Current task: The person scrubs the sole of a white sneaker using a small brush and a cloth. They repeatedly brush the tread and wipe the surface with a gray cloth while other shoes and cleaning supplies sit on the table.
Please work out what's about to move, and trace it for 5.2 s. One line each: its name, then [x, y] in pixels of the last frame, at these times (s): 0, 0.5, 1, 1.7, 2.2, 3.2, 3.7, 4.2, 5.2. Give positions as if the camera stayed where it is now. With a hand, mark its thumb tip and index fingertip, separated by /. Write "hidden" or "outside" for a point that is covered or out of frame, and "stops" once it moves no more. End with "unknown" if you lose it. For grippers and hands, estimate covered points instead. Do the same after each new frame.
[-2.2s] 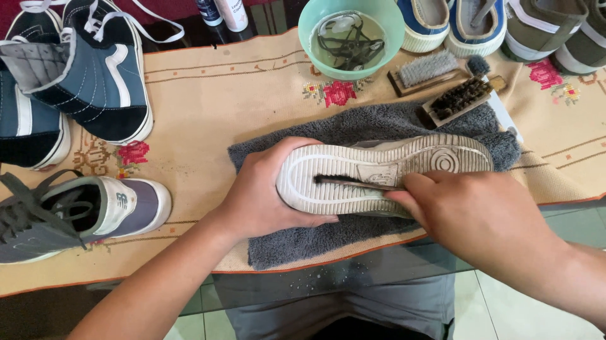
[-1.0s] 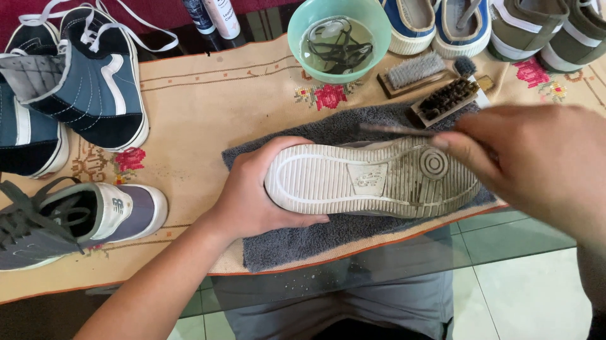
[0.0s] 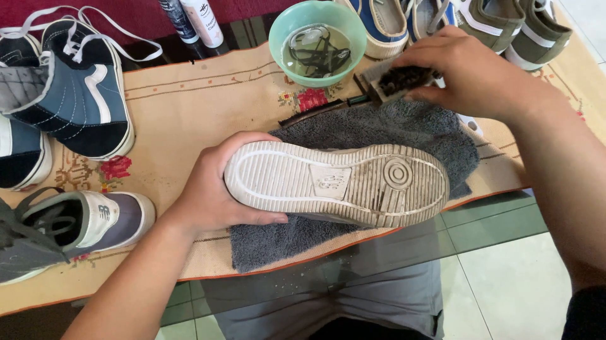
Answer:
gray sneaker with white sole: [336, 183] [331, 170] [322, 119] [334, 128] [340, 141] [315, 113] [320, 108] [313, 111] [327, 182]
wooden block brush with dark bristles: [400, 79] [396, 109] [396, 109] [396, 109] hidden hidden hidden hidden [411, 91]
gray fluffy cloth: [365, 135] [355, 216] [395, 183] [364, 201] [351, 188] [366, 187] [332, 208] stops
left hand: [282, 222]/[273, 143] [281, 217]/[261, 135] [275, 188]/[243, 152] [284, 200]/[274, 157] [291, 199]/[291, 179] [301, 190]/[229, 129] [289, 188]/[221, 119] [267, 195]/[203, 114] [278, 209]/[265, 131]
right hand: [407, 100]/[393, 67] [456, 131]/[466, 130] [459, 171]/[472, 163] [296, 210]/[293, 203] [390, 148]/[390, 136] [438, 143]/[427, 128] unknown

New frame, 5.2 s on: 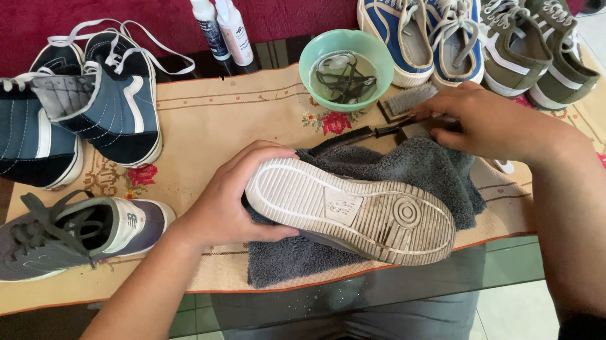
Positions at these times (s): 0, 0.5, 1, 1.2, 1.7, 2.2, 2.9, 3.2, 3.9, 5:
gray sneaker with white sole: [349, 210] [332, 187] [331, 194] [331, 193] [333, 192] [333, 191] [330, 194] [320, 190] [326, 188] [325, 186]
wooden block brush with dark bristles: [436, 124] [435, 114] [455, 88] [429, 47] [333, 75] [348, 28] [341, 124] [343, 194] [341, 221] [335, 225]
left hand: [298, 232]/[293, 156] [281, 214]/[265, 138] [300, 227]/[284, 147] [305, 220]/[284, 147] [308, 217]/[293, 147] [316, 220]/[294, 147] [322, 229]/[299, 149] [322, 229]/[300, 155] [319, 220]/[298, 156] [316, 223]/[300, 154]
right hand: [433, 135]/[413, 120] [440, 124]/[429, 103] [457, 104]/[452, 66] [437, 67]/[435, 22] [344, 86]/[326, 58] [353, 44]/[361, 22] [368, 131]/[336, 95] [337, 234]/[322, 196] [330, 240]/[316, 220] [325, 249]/[314, 216]

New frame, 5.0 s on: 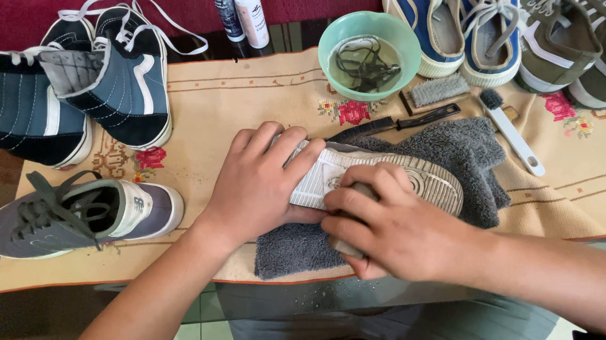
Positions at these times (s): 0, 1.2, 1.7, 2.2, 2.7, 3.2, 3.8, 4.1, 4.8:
wooden block brush with dark bristles: [354, 221] [368, 211] [385, 167] [370, 198] [366, 211] [384, 170] [363, 216] [376, 183] [382, 170]
left hand: [330, 217]/[318, 143] [334, 218]/[317, 146] [341, 222]/[317, 146] [339, 219]/[315, 146] [340, 219]/[316, 147] [342, 222]/[314, 148] [336, 221]/[315, 147] [340, 219]/[315, 146] [343, 221]/[314, 148]
right hand: [341, 246]/[330, 210] [355, 236]/[344, 207] [367, 198]/[360, 162] [358, 226]/[350, 194] [354, 237]/[345, 207] [369, 198]/[362, 166] [351, 239]/[340, 207] [362, 205]/[358, 172] [362, 197]/[359, 168]

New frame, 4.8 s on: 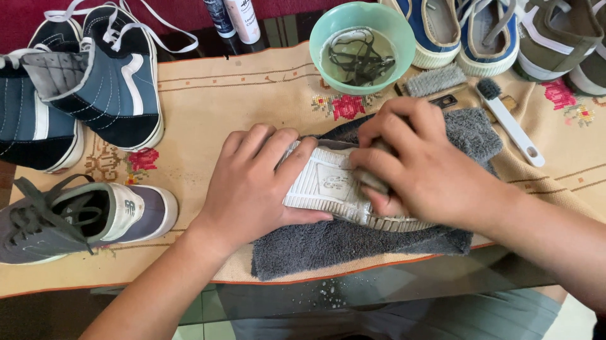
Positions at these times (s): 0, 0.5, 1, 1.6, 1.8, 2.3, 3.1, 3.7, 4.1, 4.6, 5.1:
wooden block brush with dark bristles: [377, 167] [361, 213] [369, 188] [363, 207] [375, 175] [382, 163] [357, 213] [361, 216] [358, 213] [349, 214] [362, 219]
left hand: [338, 221]/[308, 146] [334, 220]/[308, 146] [339, 221]/[308, 147] [337, 221]/[308, 146] [339, 222]/[309, 148] [339, 221]/[309, 147] [335, 214]/[309, 147] [331, 218]/[310, 145] [326, 218]/[311, 146] [331, 218]/[311, 146] [333, 213]/[311, 144]
right hand: [357, 195]/[353, 166] [347, 239]/[334, 206] [355, 231]/[344, 184] [354, 231]/[340, 199] [362, 205]/[352, 170] [364, 202]/[357, 162] [345, 246]/[333, 207] [344, 253]/[337, 221] [340, 248]/[333, 216] [338, 241]/[321, 213] [347, 255]/[346, 226]

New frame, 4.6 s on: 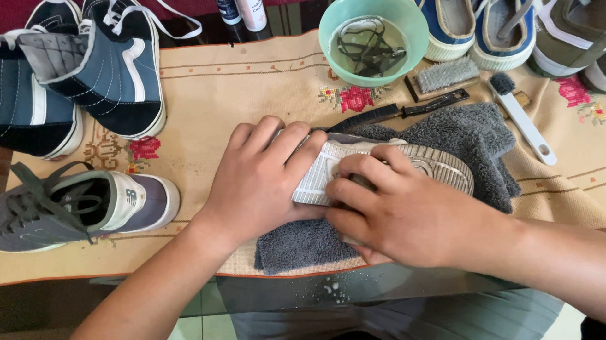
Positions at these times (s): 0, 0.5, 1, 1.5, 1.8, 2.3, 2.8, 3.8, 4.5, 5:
gray sneaker with white sole: [347, 172] [351, 170] [350, 170] [352, 170] [352, 171] [354, 172] [353, 171] [356, 158] stops
wooden block brush with dark bristles: [357, 208] [370, 213] [375, 213] [369, 207] [335, 206] [341, 204] [347, 204] [360, 189] [347, 198] [345, 192]
left hand: [337, 211]/[319, 137] [340, 206]/[319, 135] [340, 206]/[318, 136] [336, 209]/[319, 136] [328, 195]/[320, 134] [336, 199]/[321, 136] [336, 205]/[321, 135] [338, 190]/[320, 125] [324, 169]/[323, 122] [324, 171]/[324, 120]
right hand: [345, 235]/[328, 207] [354, 250]/[353, 220] [353, 246]/[353, 222] [347, 239]/[343, 211] [318, 237]/[312, 202] [325, 236]/[323, 203] [332, 235]/[337, 207] [339, 222]/[346, 193] [328, 223]/[332, 201] [326, 216]/[335, 194]

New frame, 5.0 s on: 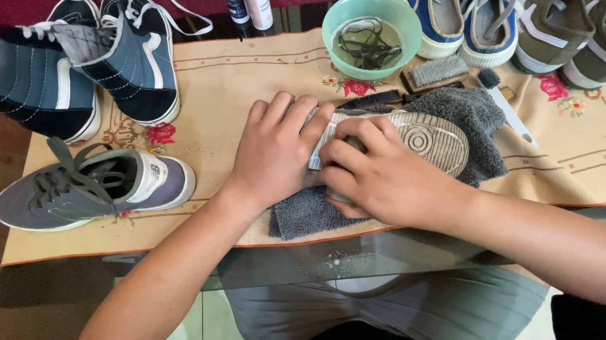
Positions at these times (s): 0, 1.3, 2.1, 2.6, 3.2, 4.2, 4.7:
wooden block brush with dark bristles: [347, 171] [376, 176] [379, 179] [380, 178] [386, 132] [382, 150] [381, 142]
left hand: [328, 155]/[329, 107] [343, 180]/[327, 110] [342, 181]/[326, 110] [342, 185]/[326, 112] [347, 186]/[325, 113] [345, 186]/[325, 113] [340, 185]/[326, 112]
right hand: [330, 193]/[338, 173] [356, 205]/[365, 181] [353, 204]/[365, 184] [353, 203]/[360, 183] [359, 153]/[371, 132] [359, 171]/[365, 149] [358, 157]/[366, 135]

